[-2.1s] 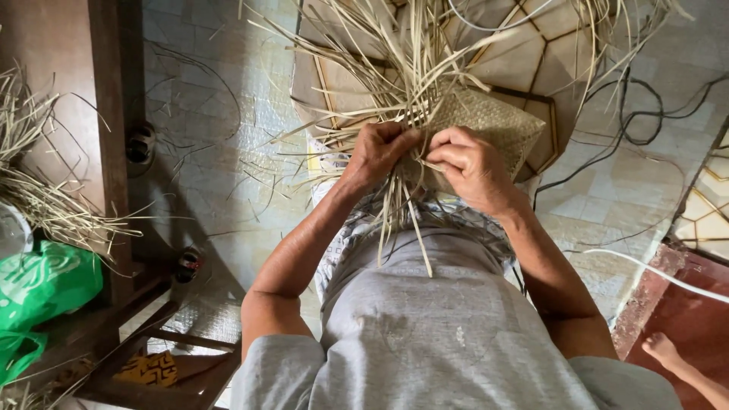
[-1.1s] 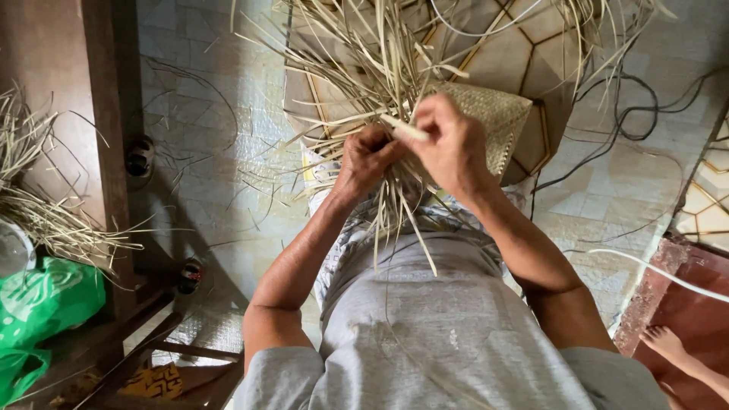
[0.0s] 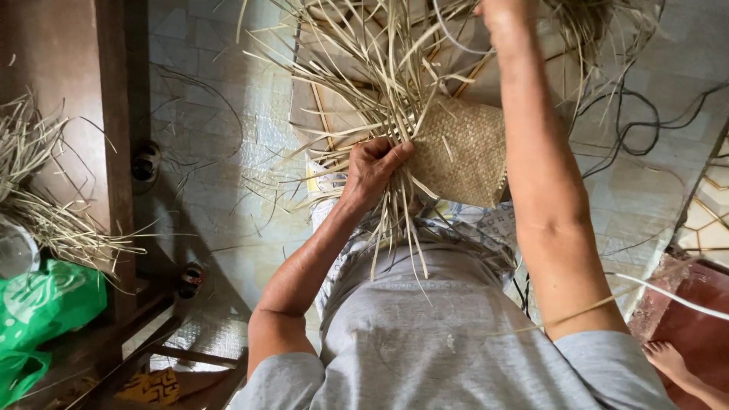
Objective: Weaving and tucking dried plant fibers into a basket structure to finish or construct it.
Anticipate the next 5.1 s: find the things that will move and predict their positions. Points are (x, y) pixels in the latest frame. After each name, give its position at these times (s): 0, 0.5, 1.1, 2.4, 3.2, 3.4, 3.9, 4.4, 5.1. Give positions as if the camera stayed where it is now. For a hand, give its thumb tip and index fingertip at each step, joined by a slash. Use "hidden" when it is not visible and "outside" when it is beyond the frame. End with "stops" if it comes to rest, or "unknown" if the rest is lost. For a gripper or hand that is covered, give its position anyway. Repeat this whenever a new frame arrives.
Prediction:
partly woven straw basket with loose fiber ends: (453, 148) (458, 140) (458, 140) (467, 137) (468, 145) (467, 146) (469, 144) (469, 144) (465, 137)
long dried fiber strand: hidden hidden (311, 95) (311, 73) hidden hidden hidden hidden hidden
left hand: (410, 149)/(397, 166) (377, 132)/(373, 144) (338, 106)/(338, 118) (414, 128)/(409, 130) (415, 137)/(400, 143) (414, 137)/(402, 142) (416, 137)/(408, 141) (413, 140)/(405, 142) (390, 143)/(387, 144)

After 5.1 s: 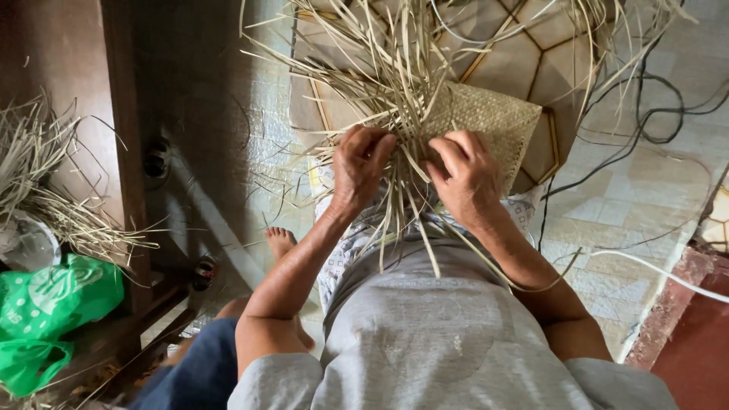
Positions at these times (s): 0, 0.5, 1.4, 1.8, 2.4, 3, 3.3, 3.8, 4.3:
partly woven straw basket with loose fiber ends: (467, 131) (479, 134) (480, 135) (473, 133) (472, 134) (475, 128) (480, 143) (476, 128) (472, 134)
left hand: (390, 137)/(387, 139) (424, 148)/(415, 154) (419, 150)/(419, 146) (423, 142)/(419, 151) (426, 143)/(417, 140) (419, 145)/(410, 138) (420, 147)/(411, 148) (385, 157)/(380, 166) (410, 145)/(397, 143)
right hand: (430, 159)/(433, 143) (426, 160)/(436, 156) (413, 144)/(422, 134) (432, 166)/(430, 165) (436, 170)/(424, 168) (417, 135)/(418, 135) (402, 176)/(402, 176) (440, 142)/(443, 155) (427, 161)/(427, 162)

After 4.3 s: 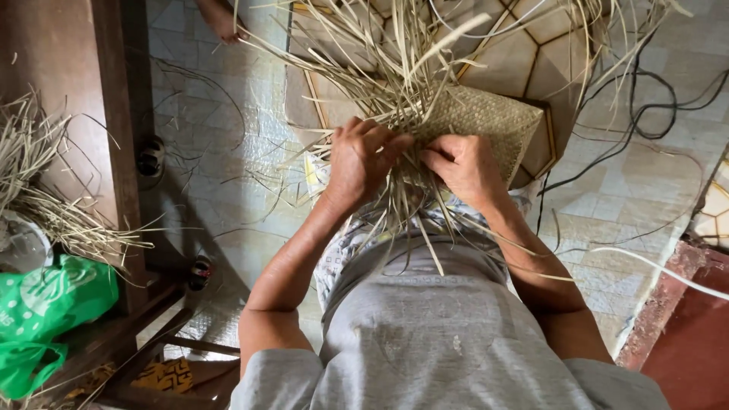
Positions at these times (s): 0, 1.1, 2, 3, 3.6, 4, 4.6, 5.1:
left hand: (407, 141)/(394, 140) (400, 159)/(405, 157) (397, 156)/(401, 156) (400, 152)/(401, 148) (403, 161)/(403, 156) (399, 153)/(401, 151) (403, 150)/(402, 147) (402, 152)/(405, 146)
right hand: (425, 157)/(425, 158) (414, 163)/(402, 150) (399, 141)/(396, 142) (407, 157)/(399, 136) (393, 105)/(403, 121) (412, 151)/(403, 132) (412, 143)/(410, 147) (410, 137)/(408, 135)

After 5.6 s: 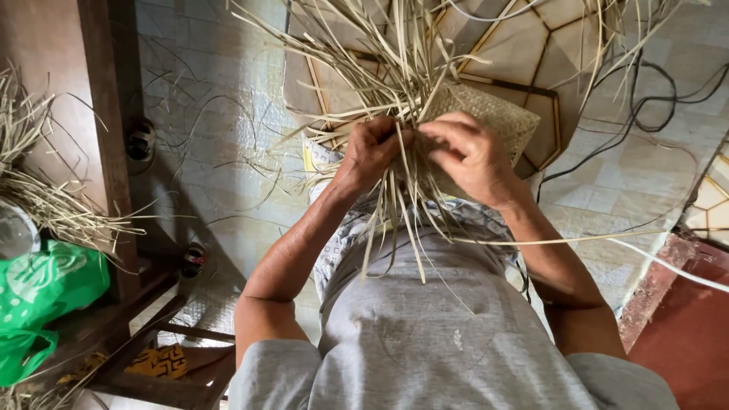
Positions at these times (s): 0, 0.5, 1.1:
right hand: (432, 151)/(422, 133) (409, 119)/(408, 120) (420, 144)/(423, 142)

